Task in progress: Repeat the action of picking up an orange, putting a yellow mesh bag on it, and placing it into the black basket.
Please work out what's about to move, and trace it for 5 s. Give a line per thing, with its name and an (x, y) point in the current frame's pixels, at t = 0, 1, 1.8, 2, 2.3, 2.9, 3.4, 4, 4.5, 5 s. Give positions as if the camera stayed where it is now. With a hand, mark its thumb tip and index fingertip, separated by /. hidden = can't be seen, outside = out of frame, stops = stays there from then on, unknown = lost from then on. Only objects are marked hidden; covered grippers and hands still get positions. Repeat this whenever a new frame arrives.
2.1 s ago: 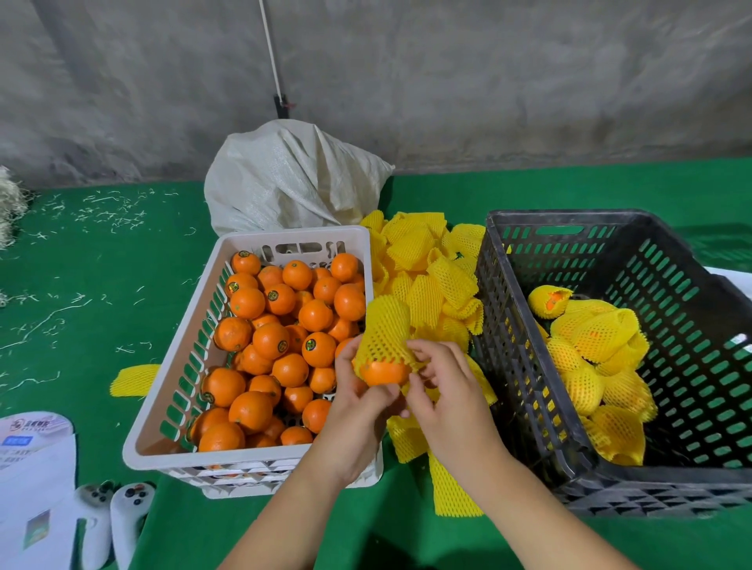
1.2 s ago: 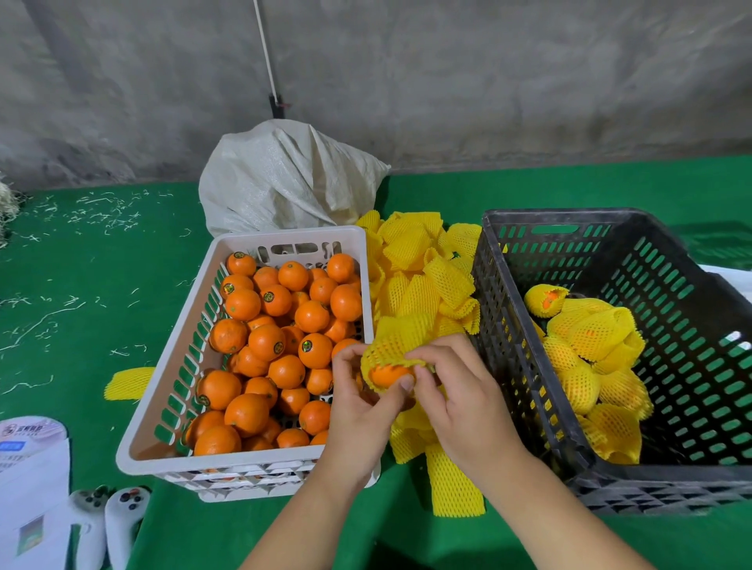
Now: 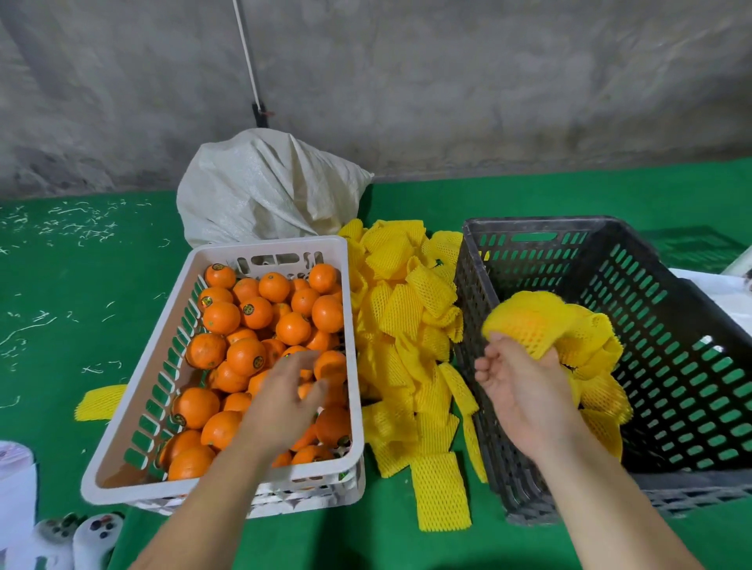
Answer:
orange: hidden (273, 350) (340, 354) (367, 370) (363, 375) (383, 408) (358, 384) (346, 380) (353, 368) (400, 369)
yellow foam mesh sleeve: (388, 367) (390, 366) (397, 360) (397, 357) (399, 371) (403, 361) (378, 353) (360, 360) (365, 353) (408, 352)
left hand: (326, 379)/(322, 353) (289, 386)/(289, 349) (339, 353)/(342, 349) (363, 365)/(377, 363) (342, 366)/(376, 379) (376, 400)/(386, 388) (368, 366)/(347, 346) (367, 383)/(351, 361) (373, 379)/(348, 355) (384, 383)/(370, 355)
right hand: (487, 340)/(495, 336) (395, 376)/(401, 356) (430, 363)/(420, 356) (400, 370)/(402, 351) (398, 376)/(401, 366) (403, 384)/(406, 378) (394, 379)/(394, 374) (371, 399)/(366, 375) (386, 388)/(376, 372) (416, 353)/(408, 335)

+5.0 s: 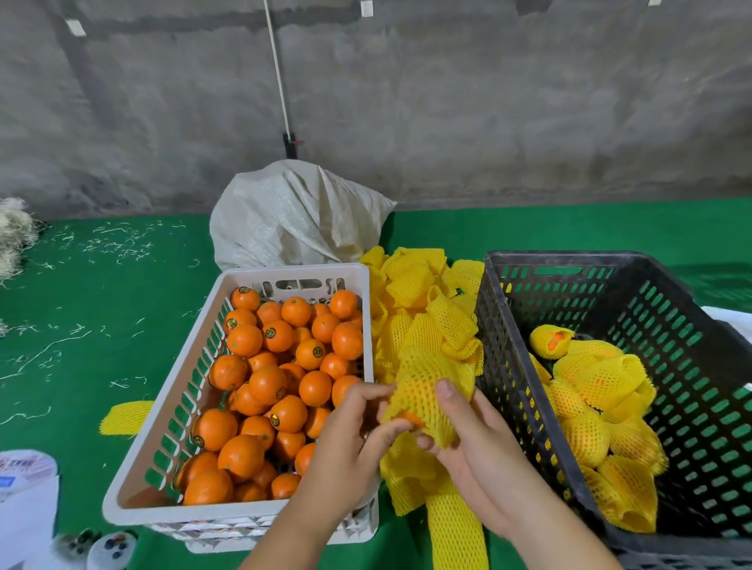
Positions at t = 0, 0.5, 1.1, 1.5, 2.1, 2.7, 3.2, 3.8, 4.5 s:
orange: (421, 405) (591, 358) (613, 412) stops
yellow foam mesh sleeve: (429, 388) (607, 352) (616, 411) stops
orange: (315, 388) (315, 387) (316, 385) (322, 369) (399, 397) (396, 416) (407, 418) (421, 428) (383, 386)
yellow foam mesh sleeve: hidden (427, 395) (427, 395) (422, 398) (411, 344) (427, 375) (438, 390) (428, 385) (395, 372)
left hand: (403, 418)/(389, 388) (354, 375)/(352, 352) (318, 400)/(314, 364) (338, 366)/(310, 354) (406, 398)/(397, 380) (400, 398)/(409, 382) (407, 406)/(416, 386) (420, 413)/(426, 399) (391, 385)/(389, 377)
right hand: (437, 391)/(429, 369) (653, 351)/(590, 350) (439, 396)/(439, 368) (421, 418)/(435, 397) (435, 408)/(423, 394) (427, 409)/(434, 412) (442, 418)/(446, 398) (436, 416)/(426, 383) (402, 422)/(397, 398)

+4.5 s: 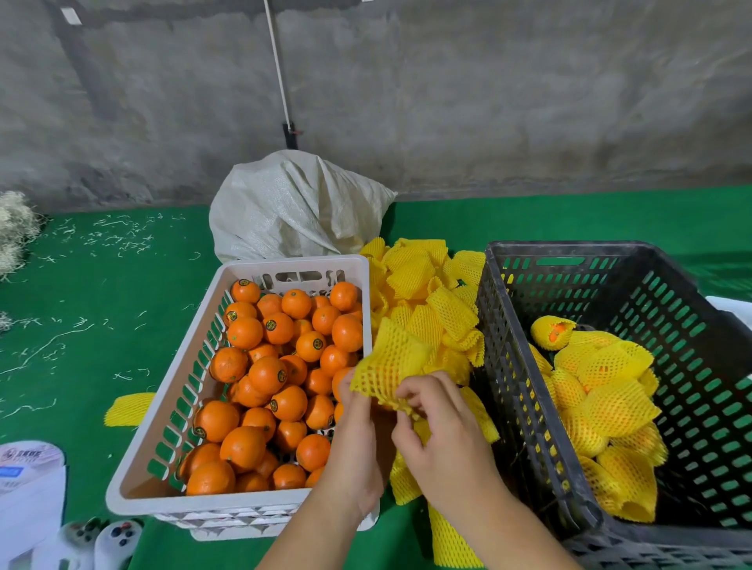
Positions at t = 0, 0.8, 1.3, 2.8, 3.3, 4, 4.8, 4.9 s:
orange: (382, 378) (379, 371) (595, 342) (596, 315) stops
yellow foam mesh sleeve: (394, 364) (379, 365) (607, 335) (596, 312) stops
orange: (268, 375) (268, 375) (268, 375) (366, 382) (398, 398) (405, 412) (391, 385) (399, 386)
yellow foam mesh sleeve: hidden hidden (442, 415) (428, 412) (421, 366) (450, 367) (407, 347) (413, 347)
left hand: (390, 378)/(388, 369) (393, 393)/(357, 378) (319, 378)/(303, 344) (390, 376)/(355, 353) (385, 363)/(405, 363) (401, 378)/(422, 368) (404, 376)/(387, 350) (415, 393)/(392, 359)
right hand: (400, 414)/(396, 390) (396, 392)/(400, 348) (612, 330)/(621, 331) (423, 433)/(423, 427) (438, 383)/(425, 353) (466, 365)/(461, 357) (425, 375)/(421, 364) (433, 366)/(426, 365)

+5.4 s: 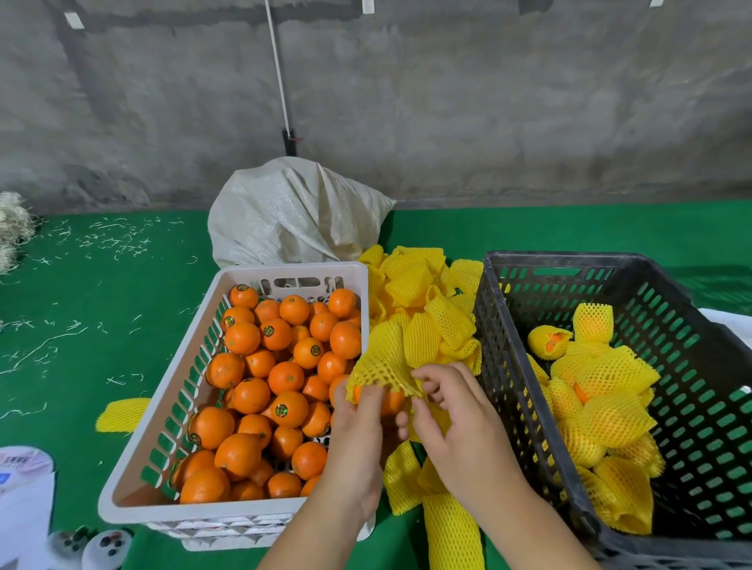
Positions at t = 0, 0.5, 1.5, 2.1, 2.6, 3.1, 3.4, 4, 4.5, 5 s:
orange: (382, 391) (385, 382) (583, 363) hidden hidden hidden hidden hidden hidden hidden
yellow foam mesh sleeve: (384, 362) (391, 370) (590, 363) hidden hidden hidden hidden hidden hidden hidden
orange: (289, 409) (289, 409) hidden (313, 363) (379, 384) (394, 386) (427, 407) (418, 416) (406, 402) (393, 384)
yellow foam mesh sleeve: (452, 532) (452, 532) (452, 532) (452, 532) (438, 563) (465, 432) (469, 379) (441, 372) (428, 361) (408, 359)
left hand: (388, 384)/(385, 375) (392, 390)/(376, 366) (311, 420)/(296, 382) (333, 366)/(299, 354) (404, 394)/(364, 367) (413, 389)/(387, 359) (437, 407)/(427, 376) (427, 415)/(434, 386) (417, 397)/(417, 367) (418, 384)/(389, 352)
right hand: (414, 397)/(412, 374) (430, 405)/(423, 391) (633, 347)/(565, 350) (429, 486)/(430, 471) outside/(434, 525) (466, 428)/(469, 413) (468, 385)/(476, 375) (433, 386)/(444, 366) (440, 368)/(440, 358) (424, 370)/(425, 364)

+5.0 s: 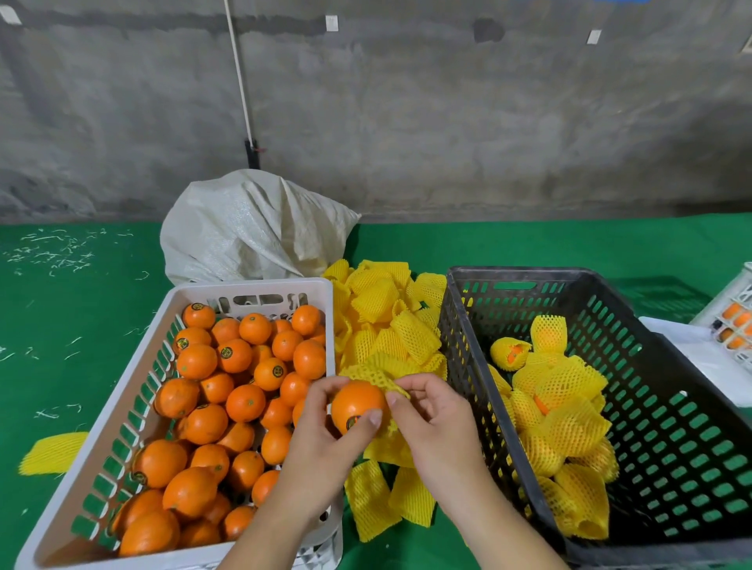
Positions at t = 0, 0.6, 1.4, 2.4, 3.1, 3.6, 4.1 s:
orange: (358, 408) (351, 373) (346, 372) (594, 356) (541, 353) stops
yellow foam mesh sleeve: (374, 381) (361, 360) (348, 369) (595, 354) (544, 352) stops
orange: (246, 470) (246, 470) (246, 470) hidden hidden (245, 467) (289, 376)
yellow foam mesh sleeve: (412, 496) (412, 496) (412, 496) (412, 496) (412, 496) (419, 478) (396, 397)
left hand: (384, 409)/(354, 375) (367, 389)/(342, 364) (372, 393)/(332, 345) unknown
right hand: (390, 392)/(390, 386) (376, 396)/(372, 379) (376, 413)/(384, 362) (578, 342)/(545, 343) outside (402, 529)/(399, 489) (401, 403)/(422, 368)

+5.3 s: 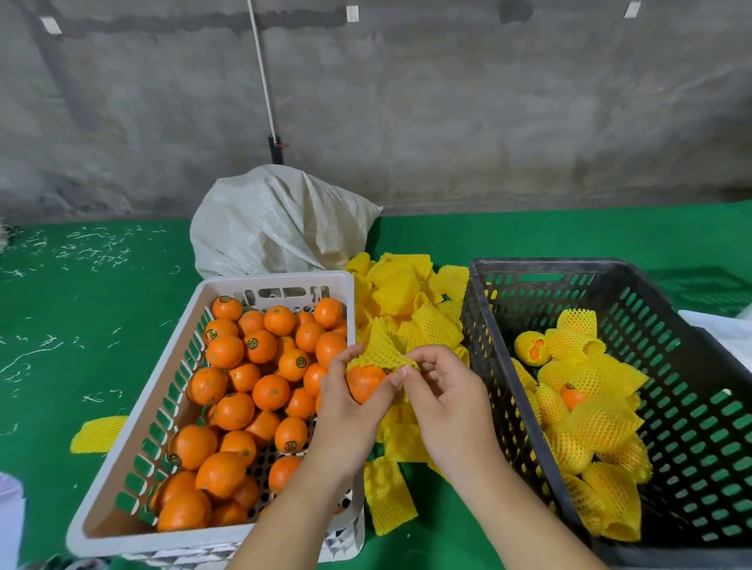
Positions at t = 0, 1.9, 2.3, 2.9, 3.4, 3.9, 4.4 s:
orange: (367, 383) (561, 360) (525, 346) stops
yellow foam mesh sleeve: (383, 351) (569, 354) (521, 343) stops
orange: (333, 404) (333, 404) (333, 405) (330, 387) (410, 440) (479, 485) (435, 453)
yellow foam mesh sleeve: (389, 495) (389, 495) (389, 495) (389, 495) (436, 401) (482, 400) (450, 407)
right hand: (404, 366)/(402, 361) (527, 348)/(602, 362) (422, 416)/(420, 385) (412, 543)/(405, 516) (441, 424)/(455, 408) (482, 425)/(475, 413) (465, 409)/(460, 412)

